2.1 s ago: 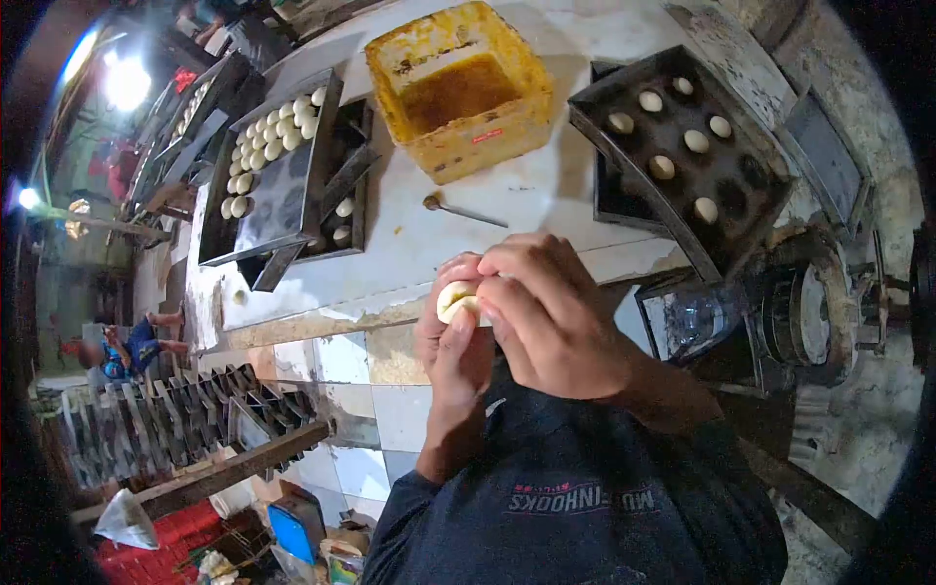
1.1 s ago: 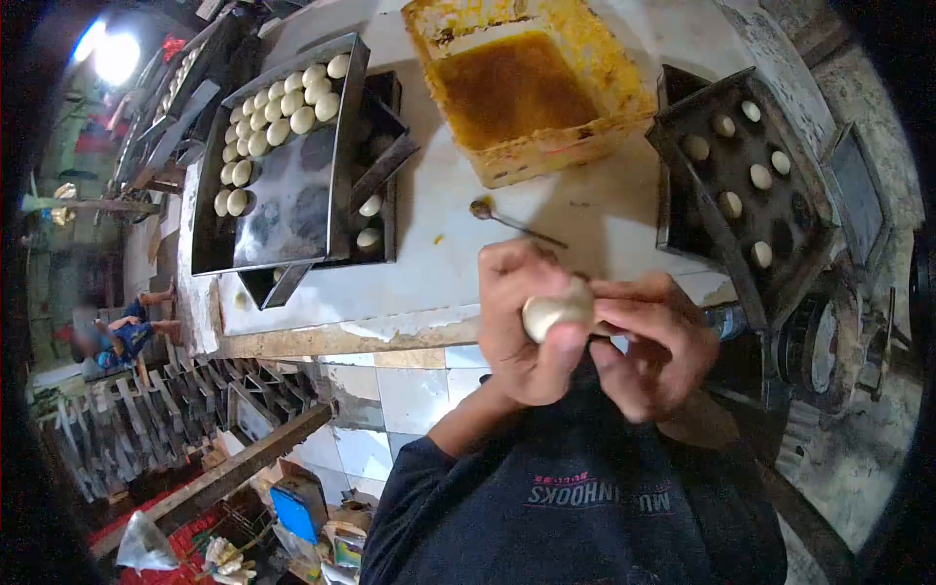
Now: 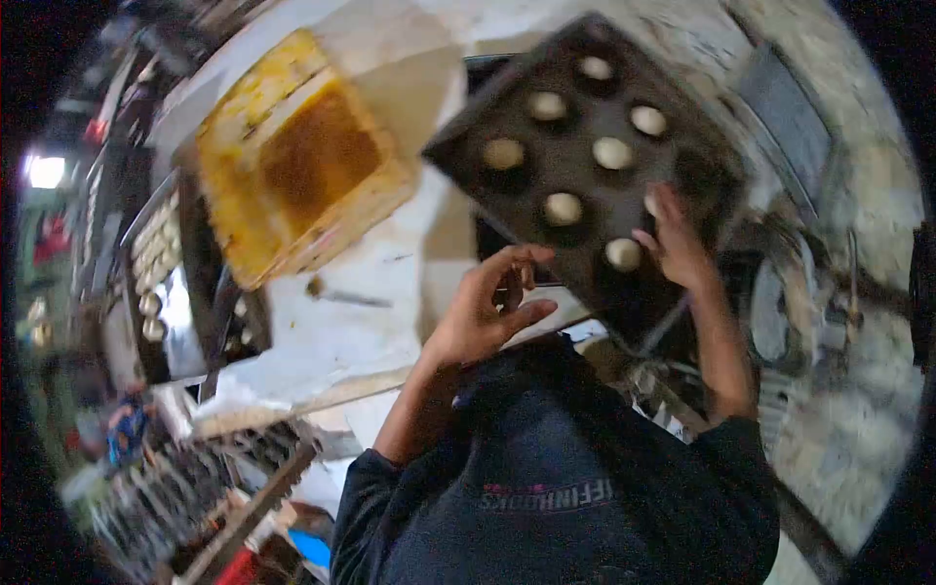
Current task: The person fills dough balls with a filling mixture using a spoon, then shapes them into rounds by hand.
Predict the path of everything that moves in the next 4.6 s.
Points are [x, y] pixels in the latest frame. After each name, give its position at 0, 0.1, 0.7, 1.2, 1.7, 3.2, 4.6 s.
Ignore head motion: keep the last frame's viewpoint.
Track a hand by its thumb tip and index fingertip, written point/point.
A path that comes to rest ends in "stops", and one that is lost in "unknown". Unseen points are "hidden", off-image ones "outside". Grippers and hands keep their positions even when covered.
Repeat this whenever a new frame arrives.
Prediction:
metal spoon: [347, 295] [347, 295] [328, 291] [343, 301] [343, 301] [343, 301] [284, 196]
pale dough ball: [154, 331] [154, 331] [154, 331] [154, 331] [154, 331] [382, 401] [307, 325]
left hand: [553, 314]/[543, 261] [448, 330]/[436, 306] [288, 375]/[284, 374] [312, 375]/[307, 369] [328, 375]/[320, 380] [341, 481]/[311, 452] [240, 320]/[263, 306]
right hand: [648, 227]/[654, 189] [630, 217]/[636, 175] [325, 286]/[320, 277] [458, 288]/[439, 244] [590, 200]/[575, 179] [329, 505]/[311, 481] [301, 190]/[298, 186]

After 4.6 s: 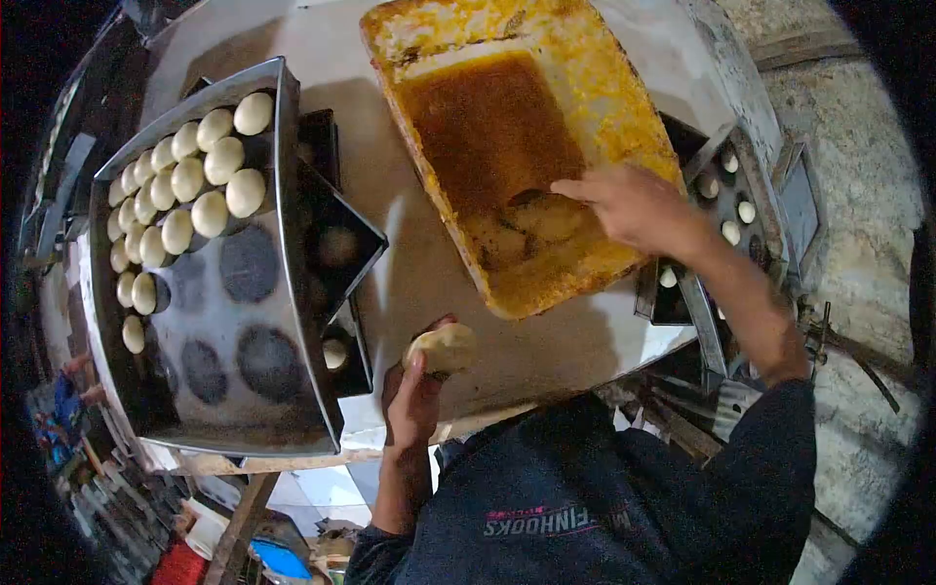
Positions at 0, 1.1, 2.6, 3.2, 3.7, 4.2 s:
metal spoon: [550, 192] [537, 353] [521, 305] stops
pale dough ball: [443, 348] [476, 339] [533, 473] [509, 483] [696, 340] [772, 289]
left hand: [413, 355]/[437, 330] [443, 387]/[466, 327] [613, 564]/[606, 546] outside/[588, 559] [783, 354]/[775, 346] [761, 331]/[761, 305]
right hand: [597, 201]/[577, 188] [590, 362]/[553, 343] [631, 557]/[629, 534] [598, 561]/[607, 556] [773, 374]/[775, 360] [790, 286]/[782, 278]

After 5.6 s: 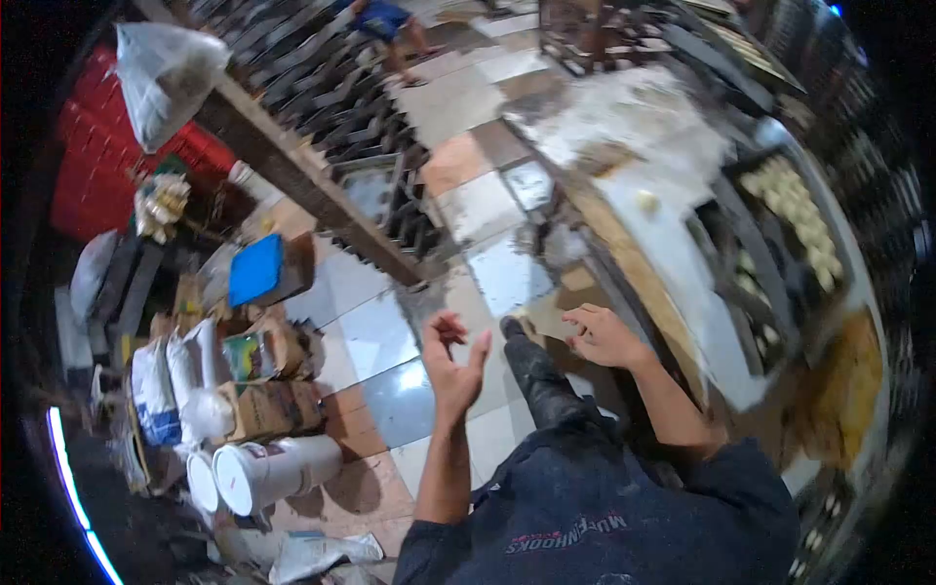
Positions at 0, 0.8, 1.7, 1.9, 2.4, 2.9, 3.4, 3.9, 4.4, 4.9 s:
empty square metal baking tray: [369, 193] [352, 177] outside [779, 115] hidden [820, 545] stops
pale dough ball: [777, 206] [777, 206] [777, 206] [777, 206] [777, 206] [777, 206] [776, 203] [822, 446] [777, 573] [781, 477]
left hand: [476, 329]/[448, 313] [278, 168]/[257, 179] [282, 178]/[266, 169] [360, 228]/[332, 221] [528, 407]/[516, 403] [740, 333]/[729, 333] [791, 210]/[774, 195] [827, 444]/[861, 413] [786, 583]/[797, 568] [795, 481]/[787, 485]
right hand: [570, 338]/[565, 320] [379, 214]/[385, 222] [570, 131]/[577, 118] [820, 448]/[813, 418] outside [800, 540]/[784, 553] [813, 506]/[817, 513] [818, 475]/[812, 464] [793, 581]/[797, 571] [812, 473]/[803, 461]

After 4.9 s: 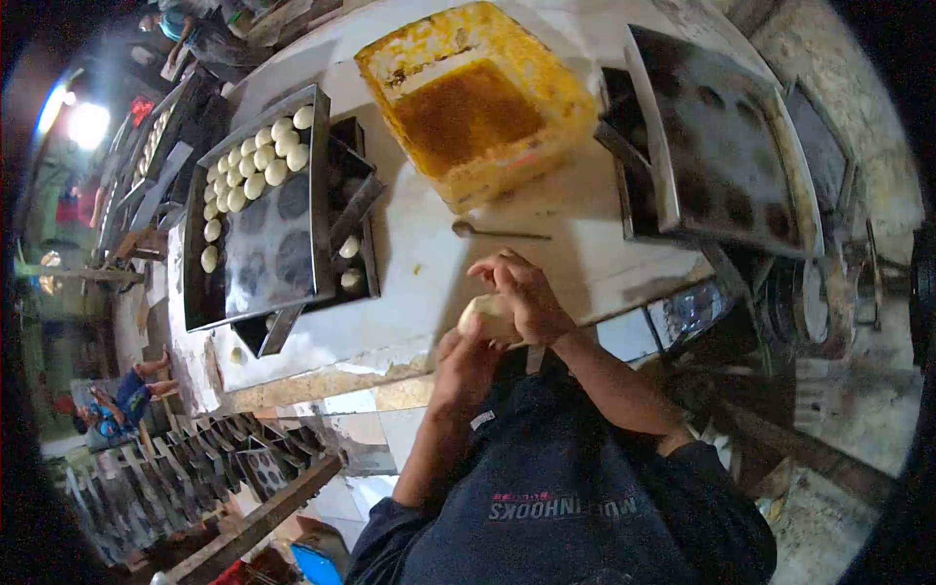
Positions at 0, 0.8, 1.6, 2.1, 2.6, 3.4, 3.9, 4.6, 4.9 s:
metal spoon: [500, 233] [486, 133] [460, 151] [485, 235] [500, 242] stops
pale dough ball: [488, 317] [399, 230] [377, 196] [402, 251] [502, 309] [347, 486] [387, 425] [742, 186] [678, 122]
left hand: [483, 321]/[499, 318] [384, 234]/[395, 231] [360, 200]/[381, 186] [380, 256]/[397, 247] [521, 322]/[467, 293] [398, 473]/[338, 452] [440, 467]/[324, 355] [724, 245]/[711, 205] [664, 236]/[641, 180]
right hand: [496, 270]/[480, 272] [494, 122]/[489, 124] [468, 134]/[472, 142] [514, 250]/[504, 228] [523, 321]/[521, 301] [376, 500]/[358, 482] [437, 432]/[425, 420] [745, 179]/[726, 173] [691, 141]/[680, 120]

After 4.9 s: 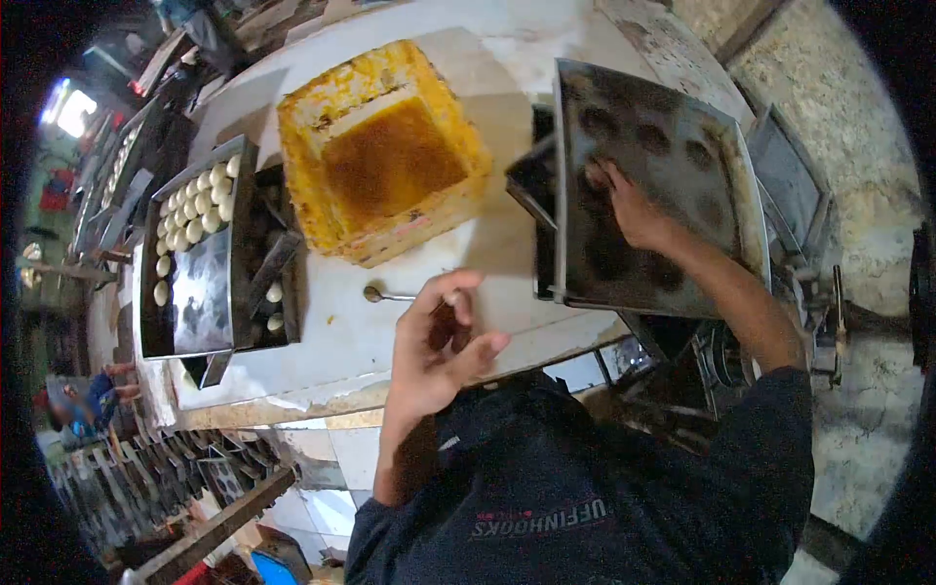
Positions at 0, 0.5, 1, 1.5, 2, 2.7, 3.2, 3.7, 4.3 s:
metal spoon: [398, 297] [398, 297] [398, 297] [398, 297] [398, 297] [354, 196] [414, 225] [326, 258] [411, 292]
pale dough ball: [161, 292] [158, 320] [207, 315] [446, 462] [389, 396] [298, 304] [286, 297] [271, 274] [310, 330]
left hand: [507, 340]/[483, 280] [152, 308]/[149, 316] [193, 339]/[158, 313] [444, 495]/[424, 458] [375, 402]/[393, 389] [279, 306]/[296, 292] [275, 303]/[299, 289] [261, 281]/[286, 263] [294, 335]/[310, 317]
right hand: [611, 194]/[602, 170] [481, 254]/[482, 219] [274, 388]/[285, 370] [441, 510]/[442, 478] [385, 379]/[379, 365] [370, 208]/[349, 196] [433, 209]/[440, 204] [334, 257]/[330, 249] [362, 317]/[365, 302]

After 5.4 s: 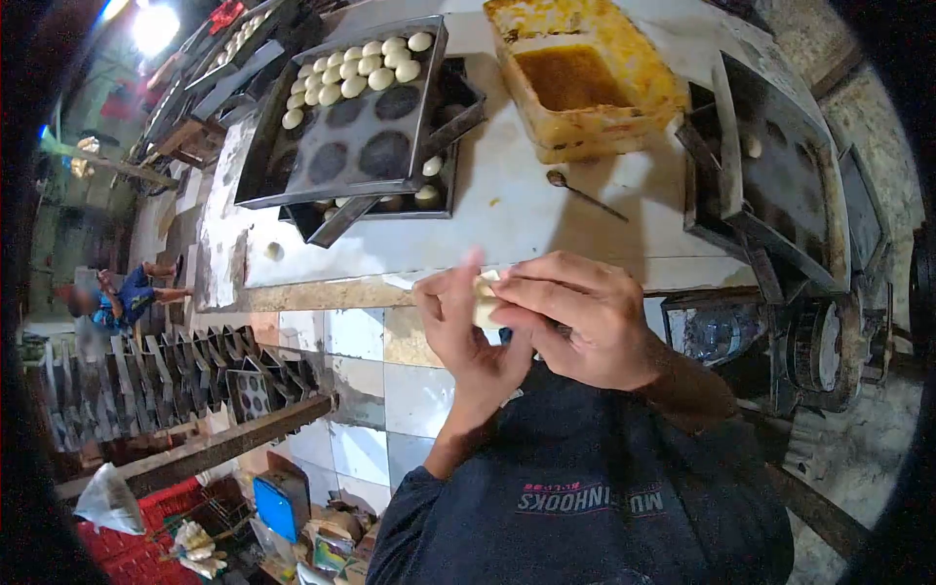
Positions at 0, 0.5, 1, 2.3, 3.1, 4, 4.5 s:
metal spoon: [586, 196] [586, 196] [586, 196] [586, 196] [586, 196] [604, 176] hidden
pale dough ball: [487, 300] [506, 242] [718, 243] [786, 168] [786, 168] hidden hidden
pale dough ball: [380, 79] [380, 79] [380, 79] [378, 70] [764, 311] [498, 164] [490, 143]
left hand: [530, 302]/[469, 253] [530, 247]/[471, 174] [739, 232]/[733, 231] [397, 66]/[378, 75] [771, 319]/[760, 271] [491, 164]/[505, 162] [480, 140]/[488, 145]
right hand: [507, 322]/[509, 285] [546, 247]/[539, 200] [792, 225]/[789, 198] [620, 150]/[618, 137] [763, 291]/[756, 276] [614, 173]/[604, 161] [617, 108]/[619, 110]

